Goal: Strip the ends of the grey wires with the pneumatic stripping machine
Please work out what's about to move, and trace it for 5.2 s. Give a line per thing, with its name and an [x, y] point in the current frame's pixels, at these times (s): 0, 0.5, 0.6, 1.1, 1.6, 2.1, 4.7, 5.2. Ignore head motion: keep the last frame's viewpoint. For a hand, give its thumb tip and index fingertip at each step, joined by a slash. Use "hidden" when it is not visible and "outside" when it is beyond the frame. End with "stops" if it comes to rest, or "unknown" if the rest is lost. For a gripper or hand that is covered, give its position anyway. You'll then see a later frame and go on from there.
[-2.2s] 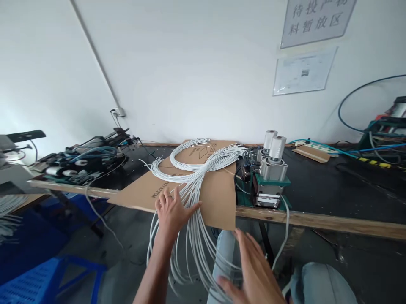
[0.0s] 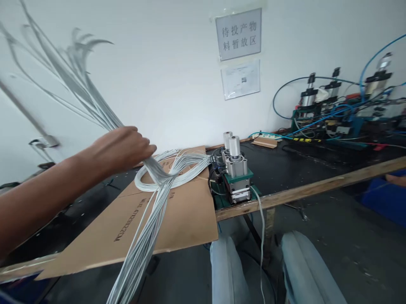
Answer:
large bundle of grey wires: [159, 182] [172, 202] [176, 199] [192, 202] [184, 247] [186, 221] [153, 215] [151, 215]
left hand: [138, 145]/[137, 157] [176, 189]/[172, 210] [182, 195]/[178, 217] [199, 222]/[201, 232] [173, 280]/[156, 270] [146, 265]/[149, 273] [162, 170]/[160, 167] [152, 167]/[149, 164]

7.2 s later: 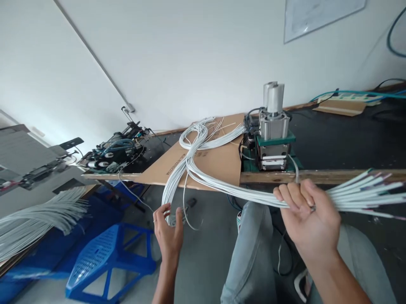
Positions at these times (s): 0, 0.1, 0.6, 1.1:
single grey wire: [185, 203] [185, 203] [208, 228] [209, 242]
left hand: [178, 210]/[173, 206] [183, 218]/[177, 218] [209, 219]/[214, 226] [207, 234]/[213, 243]
right hand: [303, 181]/[315, 210] [303, 180]/[315, 206] [308, 199]/[298, 180] [292, 181]/[295, 198]

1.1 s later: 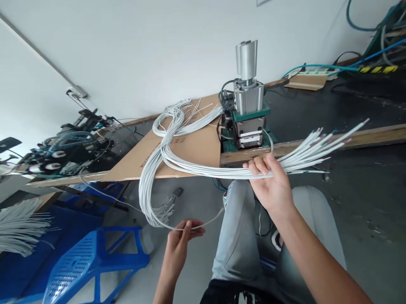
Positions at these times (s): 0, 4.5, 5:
large bundle of grey wires: [168, 156] [152, 171] [152, 165]
single grey wire: [193, 227] [210, 180] [209, 172]
left hand: [192, 220]/[199, 226] [215, 213]/[217, 213] unknown
right hand: [268, 154]/[271, 170] [251, 181]/[251, 180] [253, 159]/[247, 165]

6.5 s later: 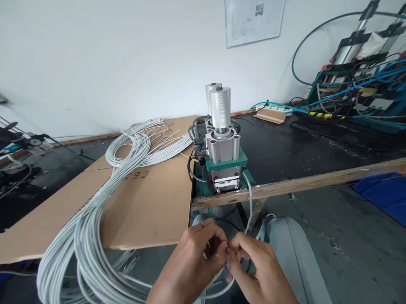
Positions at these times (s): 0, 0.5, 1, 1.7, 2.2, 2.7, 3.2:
single grey wire: [219, 292] [225, 298] outside outside [228, 303] [228, 299] [226, 300]
left hand: [218, 245]/[228, 252] [228, 246]/[230, 256] [224, 260]/[230, 264] [237, 240]/[228, 259] [237, 243]/[229, 261] [237, 239]/[233, 242] [234, 240]/[230, 251]
right hand: [225, 248]/[235, 269] [225, 256]/[231, 275] [229, 260]/[235, 277] [236, 254]/[234, 276] [236, 253]/[232, 273] stops

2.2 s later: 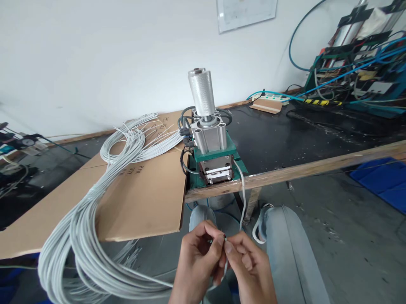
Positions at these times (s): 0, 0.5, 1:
left hand: [227, 230]/[221, 247] [226, 227]/[225, 230] [225, 228]/[222, 238]

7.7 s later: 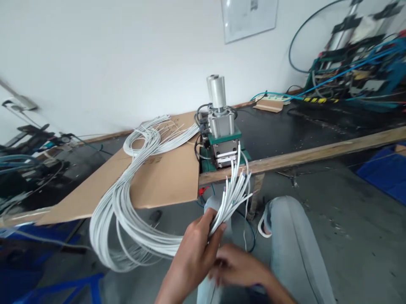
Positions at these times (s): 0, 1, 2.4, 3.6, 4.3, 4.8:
large bundle of grey wires: [124, 207] [123, 187] [129, 187] [128, 188] [129, 185] [131, 183]
single grey wire: hidden [230, 215] [230, 227] [219, 227] stops
left hand: [223, 224]/[219, 235] [227, 202]/[222, 213] [225, 200]/[224, 213] [220, 198]/[216, 214] stops
right hand: [217, 237]/[213, 240] [231, 205]/[225, 218] [229, 213]/[223, 219] [219, 210]/[215, 223] stops

